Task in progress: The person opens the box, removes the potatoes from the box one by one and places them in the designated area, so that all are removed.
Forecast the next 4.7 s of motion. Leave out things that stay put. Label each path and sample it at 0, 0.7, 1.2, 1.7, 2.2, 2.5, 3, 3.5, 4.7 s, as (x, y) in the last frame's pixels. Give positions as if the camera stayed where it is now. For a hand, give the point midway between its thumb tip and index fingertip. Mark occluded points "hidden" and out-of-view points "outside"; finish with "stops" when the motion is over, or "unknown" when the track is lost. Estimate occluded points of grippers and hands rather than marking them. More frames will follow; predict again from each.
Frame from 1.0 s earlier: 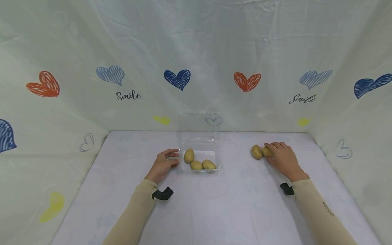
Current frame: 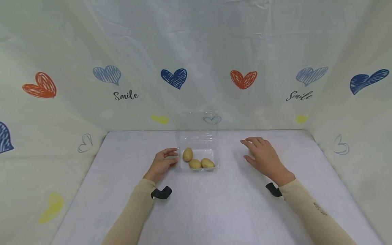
small yellow potato: (208, 163) (208, 163) (208, 163) (208, 163) (208, 163) (205, 163) (204, 162) (204, 160) (236, 150)
right hand: (243, 150) (216, 157) (208, 159) (204, 161) (204, 162) (203, 162) (201, 161) (201, 160) (233, 152)

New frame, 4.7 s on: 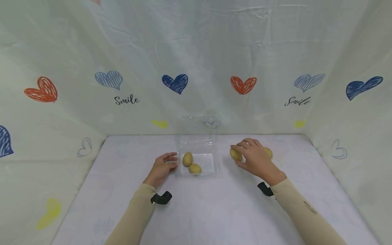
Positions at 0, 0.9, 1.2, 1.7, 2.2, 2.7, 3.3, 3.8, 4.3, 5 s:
small yellow potato: (236, 154) (255, 162) (257, 165) (259, 168) stops
right hand: (233, 156) (253, 164) (256, 166) (258, 169) (257, 169) (257, 169) (255, 166) (239, 162) (216, 162) (198, 167)

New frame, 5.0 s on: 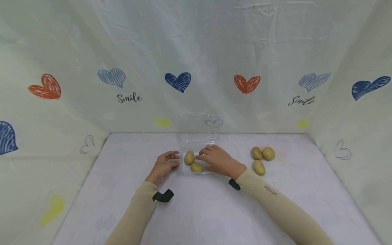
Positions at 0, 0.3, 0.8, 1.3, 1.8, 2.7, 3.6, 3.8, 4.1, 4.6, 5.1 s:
small yellow potato: (197, 167) (197, 167) (196, 167) (196, 167) (200, 165) (236, 154) (263, 159) (267, 160) (272, 162) (274, 166) (273, 168)
right hand: (199, 165) (197, 167) (194, 169) (194, 169) (198, 165) (236, 156) (264, 161) (268, 163) (273, 164) (274, 169) (272, 170)

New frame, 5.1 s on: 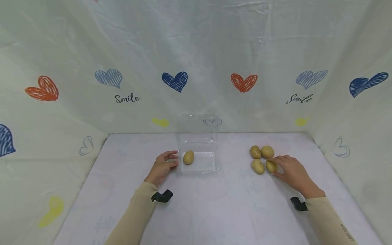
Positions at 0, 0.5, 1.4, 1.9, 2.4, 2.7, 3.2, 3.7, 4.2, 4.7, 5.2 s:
right hand: (271, 168) (270, 169) (269, 168) (258, 164) (236, 158) (222, 156) (204, 154) (193, 157) (189, 161) (186, 161) (187, 163)

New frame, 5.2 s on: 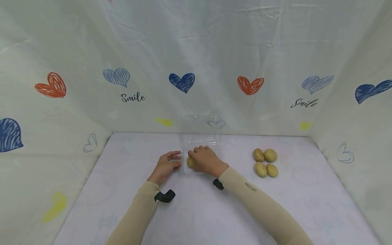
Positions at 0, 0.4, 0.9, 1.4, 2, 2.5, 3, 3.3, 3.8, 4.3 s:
small yellow potato: (192, 162) (193, 164) (202, 160) (218, 155) (238, 156) (249, 160) (257, 167) (260, 172) (264, 181) (265, 183)
right hand: (190, 164) (189, 166) (199, 162) (215, 158) (236, 158) (248, 163) (256, 169) (260, 175) (262, 184) (264, 186)

